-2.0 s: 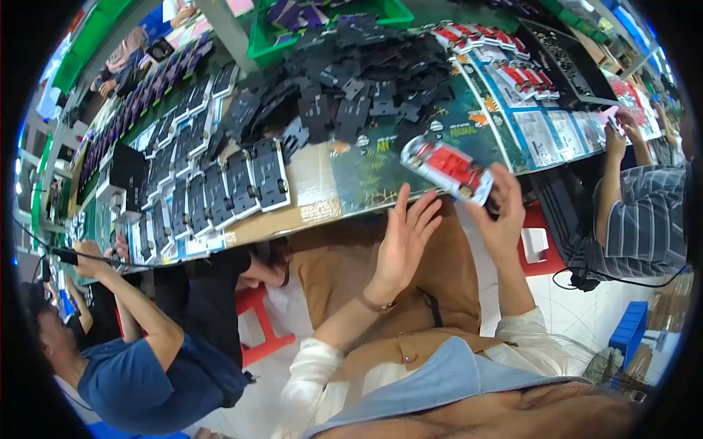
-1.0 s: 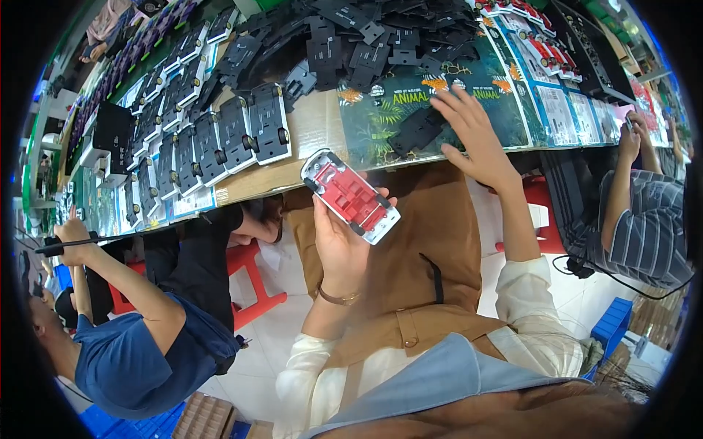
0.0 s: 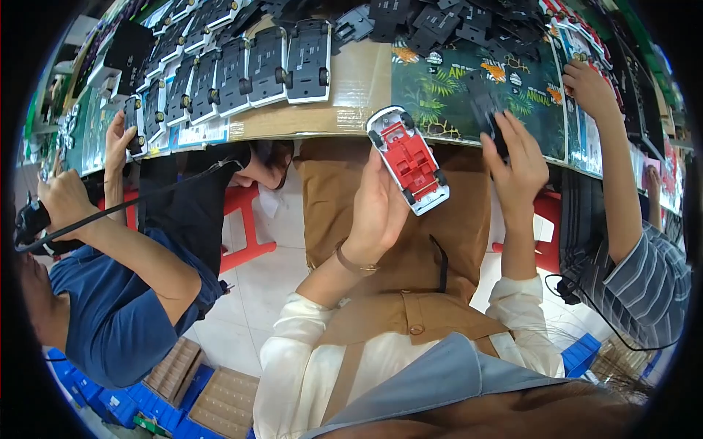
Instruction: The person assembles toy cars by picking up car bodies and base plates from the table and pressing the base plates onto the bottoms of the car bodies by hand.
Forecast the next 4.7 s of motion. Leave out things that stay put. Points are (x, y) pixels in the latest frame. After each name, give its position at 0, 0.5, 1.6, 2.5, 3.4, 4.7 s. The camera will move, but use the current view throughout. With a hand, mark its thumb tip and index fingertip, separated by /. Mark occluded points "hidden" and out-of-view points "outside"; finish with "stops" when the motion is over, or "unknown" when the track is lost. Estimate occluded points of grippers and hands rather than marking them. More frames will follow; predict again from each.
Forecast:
black base plate: (487, 113) (415, 160) (415, 162) (410, 163) (415, 165) (412, 159)
left hand: (372, 150)/(405, 133) (380, 155)/(409, 135) (380, 157)/(409, 137) stops
right hand: (486, 137)/(501, 116) (424, 190)/(436, 164) (418, 184)/(430, 159) (414, 185)/(425, 172) (407, 182)/(419, 153) (404, 180)/(428, 155)

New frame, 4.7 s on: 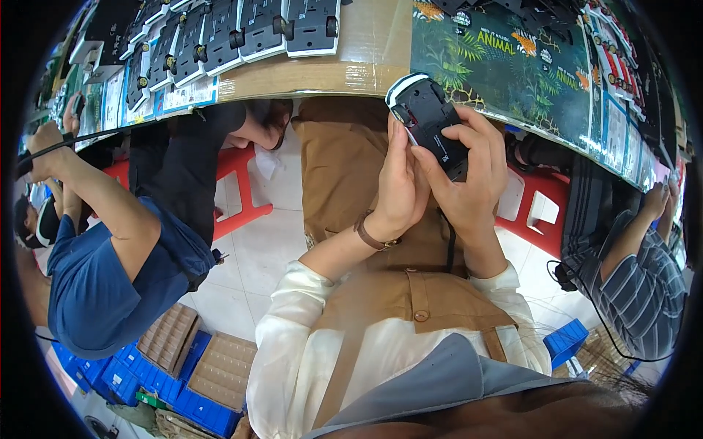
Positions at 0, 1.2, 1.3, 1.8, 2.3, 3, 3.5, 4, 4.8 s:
white toy car body with red interior: (429, 125) (415, 125) (417, 123) (420, 111) (384, 82) (147, 63) hidden hidden hidden
black base plate: (432, 127) (415, 127) (416, 126) (420, 113) (386, 86) (147, 63) hidden hidden hidden
white toy car body with red interior: hidden hidden hidden hidden hidden hidden (605, 68) (605, 88) (412, 152)
left hand: (389, 123)/(424, 101) (411, 127)/(403, 97) (414, 130)/(407, 98) (432, 135)/(403, 80) (400, 112)/(350, 41) (147, 57)/(148, 59) (131, 56)/(121, 43) (446, 99)/(459, 71) (378, 134)/(413, 110)
right hand: (421, 150)/(453, 125) (439, 159)/(461, 114) (441, 161)/(461, 116) (440, 166)/(469, 114) (431, 150)/(447, 93) (538, 170)/(539, 153) (591, 140)/(608, 138) (587, 104)/(609, 115) (444, 209)/(480, 178)

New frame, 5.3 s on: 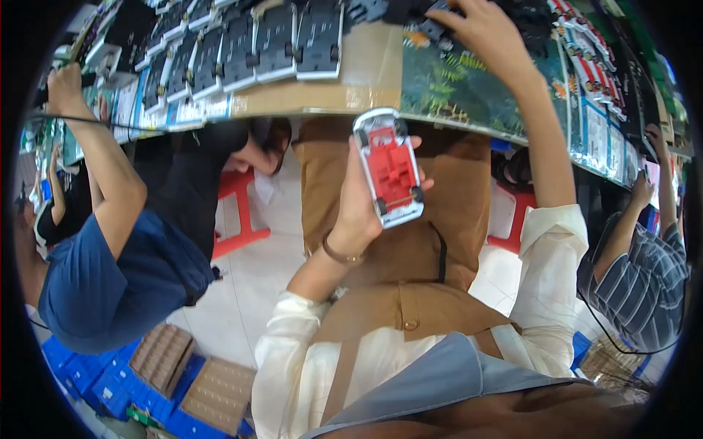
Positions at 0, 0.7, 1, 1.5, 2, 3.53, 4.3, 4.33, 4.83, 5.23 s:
white toy car body with red interior: (389, 168) (387, 156) (388, 152) (411, 152) (419, 158) (144, 91) hidden hidden hidden hidden
black base plate: (435, 26) (450, 82) (459, 90) (483, 158) (425, 164) (144, 91) hidden hidden hidden hidden
white toy car body with red interior: (587, 69) (587, 69) (587, 69) (587, 69) (587, 69) (587, 69) (564, 70) (565, 71) (504, 142) (404, 132)
left hand: (354, 136)/(408, 133) (350, 130)/(399, 123) (349, 131)/(398, 119) (372, 142)/(410, 125) (387, 153)/(420, 133) (122, 97)/(121, 92) (142, 53)/(128, 57) (150, 38)/(138, 33) (452, 131)/(479, 125) (352, 121)/(398, 99)
right hand: (468, 29)/(443, 9) (454, 99)/(443, 75) (469, 107)/(457, 81) (466, 181)/(492, 149) (416, 182)/(440, 153) (521, 184)/(519, 164) (563, 93)/(590, 95) (562, 93)/(589, 94) (511, 180)/(542, 165) (485, 78)/(512, 50)

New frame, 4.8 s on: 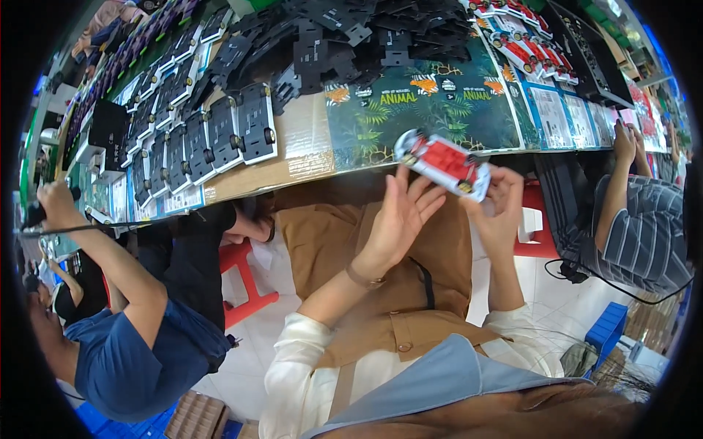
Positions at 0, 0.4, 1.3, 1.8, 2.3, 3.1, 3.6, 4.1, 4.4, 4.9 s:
white toy car body with red interior: (443, 165) (342, 190) (355, 191) (353, 193) (353, 192) (244, 156) (137, 189) hidden hidden hidden
black base plate: hidden hidden (400, 181) (375, 188) (368, 190) (251, 156) (136, 191) hidden hidden hidden
left hand: (385, 174)/(416, 157) (300, 192)/(334, 160) (322, 185)/(359, 157) (320, 188)/(361, 161) (371, 192)/(360, 164) (263, 174)/(248, 151) (105, 173)/(104, 165) (92, 173)/(86, 168) (128, 123)/(116, 110) (409, 190)/(417, 167)
right hand: (462, 197)/(490, 171) (404, 113)/(419, 75) (410, 228)/(423, 195) (395, 230)/(397, 201) (396, 226)/(399, 191) (404, 216)/(405, 165) (468, 177)/(463, 152) (483, 151)/(491, 126) (524, 74)/(540, 56) (515, 75)/(527, 48)

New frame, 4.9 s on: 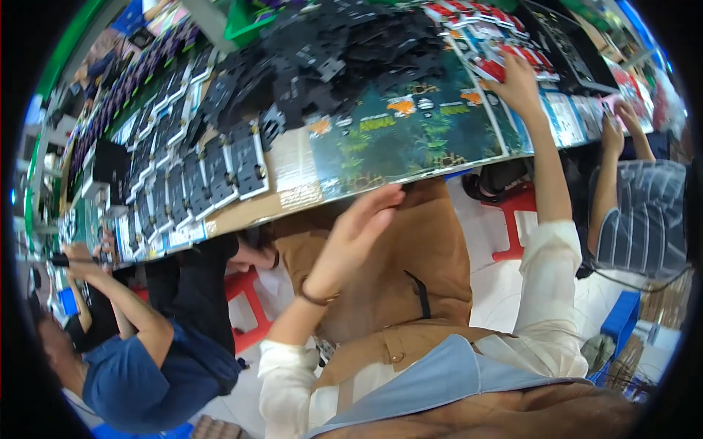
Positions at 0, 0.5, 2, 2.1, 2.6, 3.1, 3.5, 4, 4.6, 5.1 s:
white toy car body with red interior: (493, 70) (348, 208) (331, 228) (332, 227) (338, 224) (341, 221) (345, 226) (345, 226) (335, 213) (128, 200)
black base plate: hidden hidden (368, 150) (372, 142) (387, 143) (383, 195) (353, 226) (351, 225) (341, 211) (129, 203)
left hand: (388, 214)/(396, 189) (313, 215)/(350, 181) (298, 228)/(326, 201) (297, 227)/(324, 203) (304, 224)/(330, 199) (310, 222)/(336, 199) (317, 227)/(343, 203) (328, 228)/(341, 204) (335, 222)/(310, 190) (111, 216)/(105, 209)
right hand: (490, 81)/(499, 51) (364, 230)/(348, 181) (387, 130)/(372, 129) (399, 133)/(381, 134) (379, 158)/(389, 131) (385, 225)/(387, 186) (364, 248)/(360, 216) (362, 246)/(354, 217) (359, 236)/(367, 185) (412, 205)/(411, 173)

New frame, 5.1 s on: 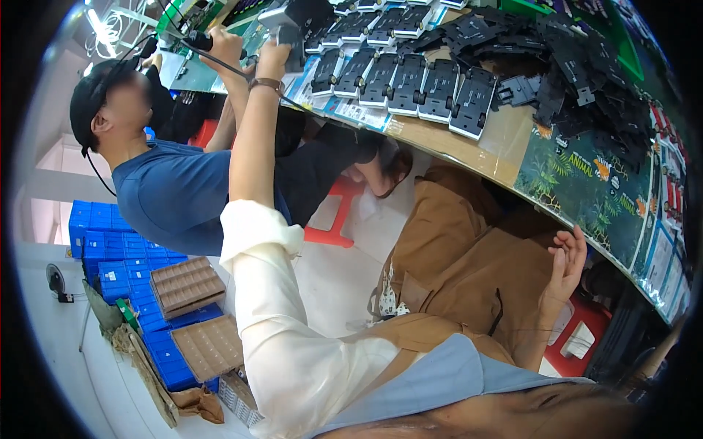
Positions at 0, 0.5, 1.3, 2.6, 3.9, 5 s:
white toy car body with red interior: (288, 46) (252, 86) hidden hidden hidden hidden
black base plate: (289, 48) (252, 86) hidden hidden hidden hidden
white toy car body with red interior: (662, 195) (662, 195) (657, 220) (500, 182) (508, 182) (491, 178)
black base plate: hidden hidden hidden (518, 193) (508, 185) (489, 183)
left hand: (262, 48)/(258, 39) (254, 71)/(259, 74) (519, 160)/(529, 147) (474, 172)/(505, 162) (506, 181)/(505, 155) (489, 191)/(486, 148)
right hand: (559, 249)/(574, 224) (608, 229)/(624, 216) (649, 228)/(661, 243) (522, 220)/(541, 194) (521, 220)/(533, 192) (520, 224)/(526, 192)

